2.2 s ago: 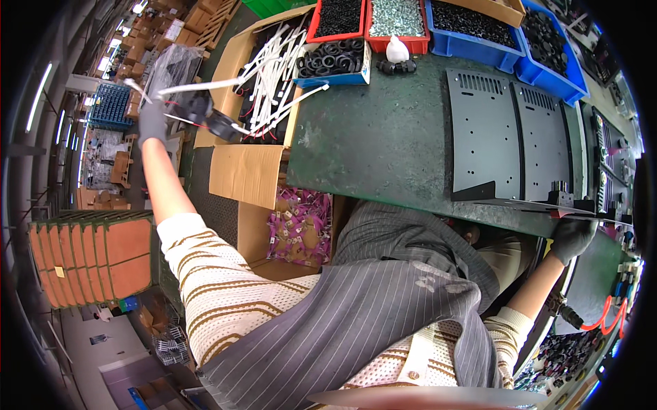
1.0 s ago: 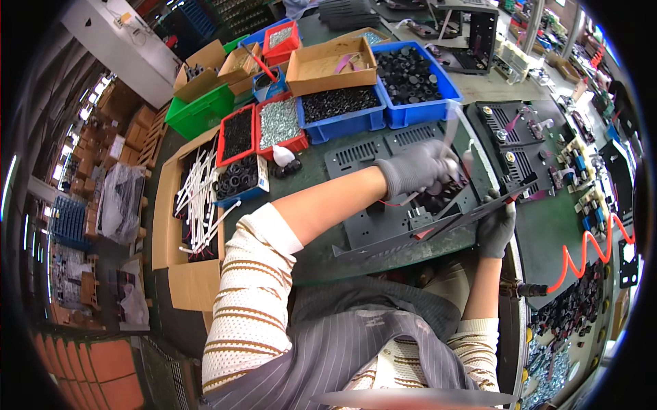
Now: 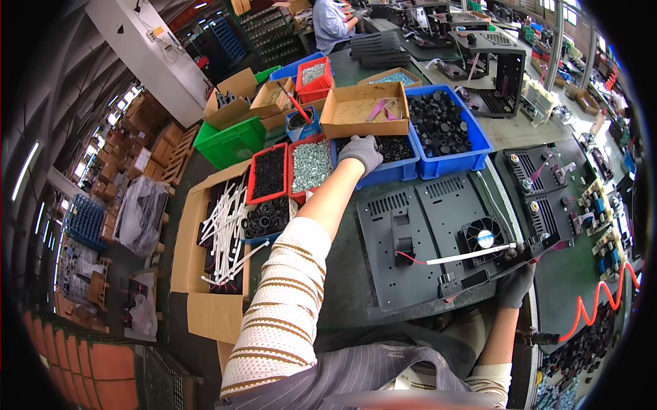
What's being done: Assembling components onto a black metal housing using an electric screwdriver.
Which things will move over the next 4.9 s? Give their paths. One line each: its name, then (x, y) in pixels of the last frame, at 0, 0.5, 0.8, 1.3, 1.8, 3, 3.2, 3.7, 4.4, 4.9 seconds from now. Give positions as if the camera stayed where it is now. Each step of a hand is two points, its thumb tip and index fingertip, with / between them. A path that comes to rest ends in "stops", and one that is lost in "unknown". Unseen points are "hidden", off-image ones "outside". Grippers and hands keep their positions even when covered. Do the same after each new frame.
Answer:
powered screwdriver with orange coiled hose: (536, 338) (536, 338) (528, 334) (524, 336) (524, 339) (460, 352) (431, 374) (429, 374) (462, 366) (466, 361)
handful of small black screws: hidden (357, 148) (349, 142) (340, 148) hidden hidden (367, 330) (391, 332) hidden hidden
left hand: (378, 156)/(369, 145) (360, 135)/(360, 134) (350, 130)/(355, 129) (337, 137)/(344, 129) (343, 122)/(351, 119) (361, 312)/(372, 305) (374, 311)/(390, 315) (404, 311)/(419, 320) (357, 296)/(365, 319) (387, 244)/(379, 242)
right hand: (527, 253)/(522, 247) (580, 362)/(596, 345) (563, 308)/(546, 308) (514, 342)/(511, 335) (520, 339)/(513, 338) (459, 376)/(452, 353) (420, 408)/(422, 369) outside/(424, 371) (448, 399)/(456, 362) (448, 395)/(463, 358)

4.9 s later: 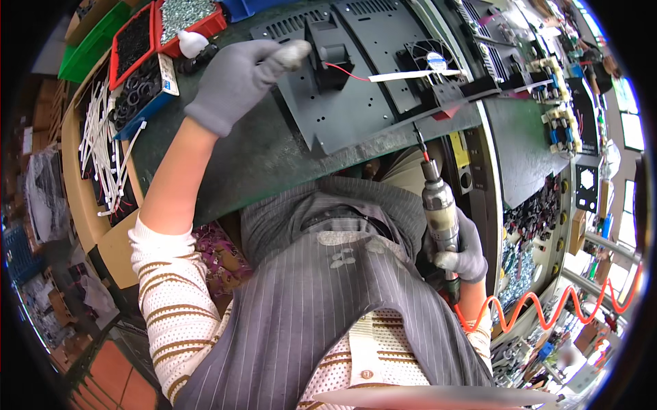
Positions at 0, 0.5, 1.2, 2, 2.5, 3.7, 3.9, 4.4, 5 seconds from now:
black cooling fan with white-sleeved cable: (328, 56) (324, 48) (352, 27) (344, 136) (382, 131) (343, 118) (343, 118) hidden hidden
powered screwdriver with orange coiled hose: (440, 213) (441, 217) (438, 213) (444, 213) (441, 214) (387, 197) (389, 197) (368, 223) (365, 241)
handful of small black screws: hidden hidden hidden hidden hidden hidden hidden (247, 164) (281, 195)
left hand: (308, 53)/(292, 63) (340, 77)/(318, 66) (358, 40)/(340, 37) (366, 108)/(345, 113) (384, 101)/(360, 116) (238, 108)/(249, 100) (226, 118)/(238, 101) (240, 143)/(256, 134) (284, 164)/(304, 167)
right hand: (440, 262)/(432, 210) (437, 266)/(428, 216) (439, 260)/(423, 206) (454, 262)/(425, 211) (454, 268)/(439, 221) (383, 226)/(383, 199) (386, 224)/(385, 198) (372, 258)/(357, 224) (372, 281)/(348, 236)

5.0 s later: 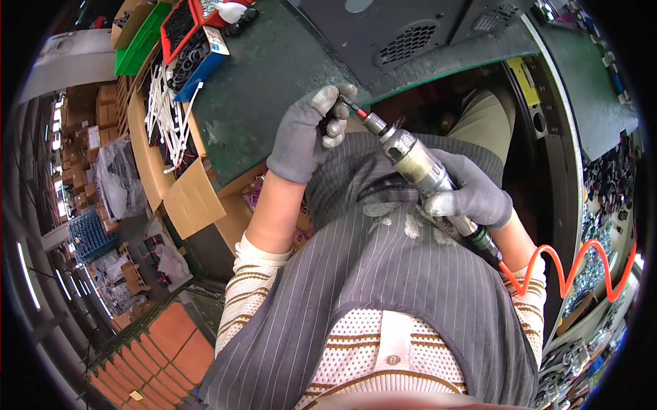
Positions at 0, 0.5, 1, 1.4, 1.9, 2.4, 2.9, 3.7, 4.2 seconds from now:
powered screwdriver with orange coiled hose: (419, 166) (445, 164) (449, 158) (441, 146) (444, 159) (409, 156) (402, 156) (435, 158) (429, 147)
handful of small black screws: (327, 121) hidden hidden hidden (288, 79) (312, 95) (316, 103) hidden hidden
left hand: (325, 88)/(350, 93) (322, 83)/(340, 89) (379, 83)/(361, 70) (375, 80)/(359, 72) (291, 57)/(299, 55) (307, 82)/(323, 61) (308, 75)/(333, 87) (312, 69)/(323, 71) (342, 55)/(347, 59)
right hand: (426, 213)/(403, 165) (452, 211)/(430, 162) (455, 212)/(430, 154) (444, 193)/(425, 156) (445, 209)/(427, 154) (410, 202)/(397, 155) (413, 203)/(391, 157) (432, 199)/(426, 156) (424, 179)/(416, 149)

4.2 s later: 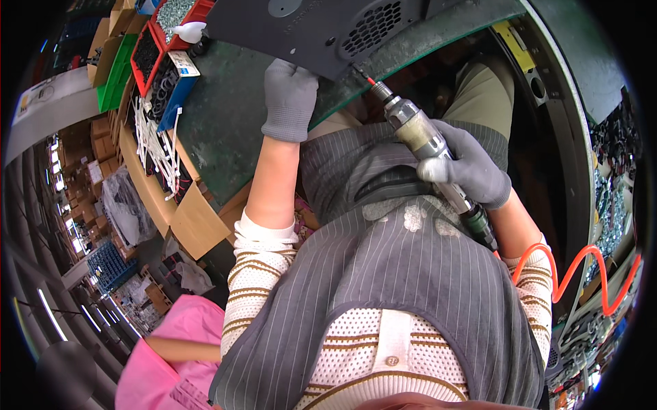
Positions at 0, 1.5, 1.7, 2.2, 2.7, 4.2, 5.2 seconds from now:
powered screwdriver with orange coiled hose: (421, 136) (442, 164) (437, 165) (436, 170) (437, 172) (469, 116) (486, 138)
handful of small black screws: hidden (339, 103) (342, 103) (339, 108) (325, 127) hidden (404, 78)
left hand: (312, 52)/(319, 55) (340, 110)/(361, 102) (343, 111)/(358, 98) (338, 121)/(358, 110) (332, 104)/(359, 102) (261, 23)/(282, 9) (409, 49)/(430, 60)
right hand: (419, 173)/(409, 139) (458, 218)/(429, 163) (453, 216)/(426, 165) (455, 219)/(421, 167) (452, 221)/(420, 173) (478, 149)/(456, 115) (496, 183)/(466, 136)

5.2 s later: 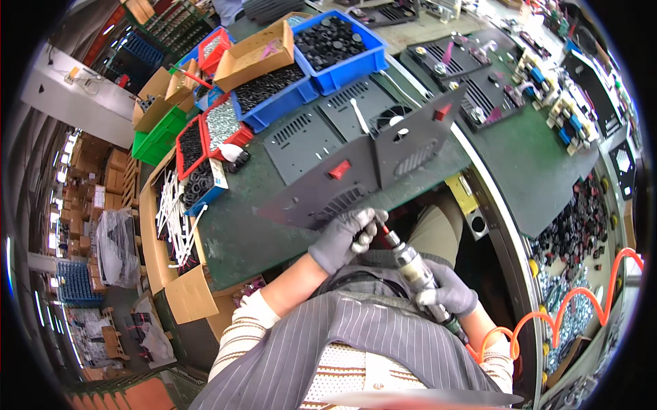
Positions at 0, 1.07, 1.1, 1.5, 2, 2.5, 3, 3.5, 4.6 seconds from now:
black cooling fan with white-sleeved cable: (392, 120) (392, 120) (392, 120) (392, 120) (392, 120) (396, 124) (400, 125) (413, 148) (413, 157)
powered screwdriver with orange coiled hose: (416, 273) (462, 232) (467, 229) (476, 206) (479, 210) (483, 216) (485, 219) (500, 260) (487, 220)
left hand: (367, 212)/(382, 218) (413, 247)/(417, 255) (410, 274)/(412, 284) (337, 107)/(349, 119) (332, 127)/(313, 132) (408, 157)/(397, 152) (407, 149)/(401, 146) (418, 131)/(417, 150) (346, 127)/(359, 118)
right hand: (416, 303)/(404, 271) (460, 270)/(450, 238) (467, 262)/(457, 232) (478, 236)/(471, 210) (481, 239)/(471, 214) (483, 244)/(474, 218) (481, 244)/(476, 218) (485, 246)/(483, 214) (486, 251)/(478, 219)

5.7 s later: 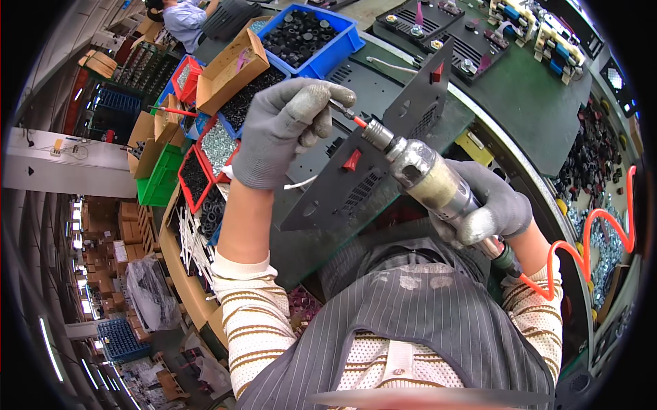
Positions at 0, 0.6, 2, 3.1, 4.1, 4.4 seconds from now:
powered screwdriver with orange coiled hose: (435, 187) (511, 187) (463, 198) (449, 214) (450, 245) (449, 243)
handful of small black screws: (326, 107) hidden hidden hidden (389, 206) (390, 206)
left hand: (322, 84)/(345, 95) (362, 109)/(366, 102) (320, 194)/(326, 189) (266, 195)/(272, 190) (382, 181)/(404, 186) (383, 189)/(404, 193)
right hand: (470, 242)/(417, 197) (521, 227)/(488, 182) (467, 234)/(453, 200) (451, 238)/(441, 219) (455, 277)/(441, 247) (457, 276)/(440, 245)

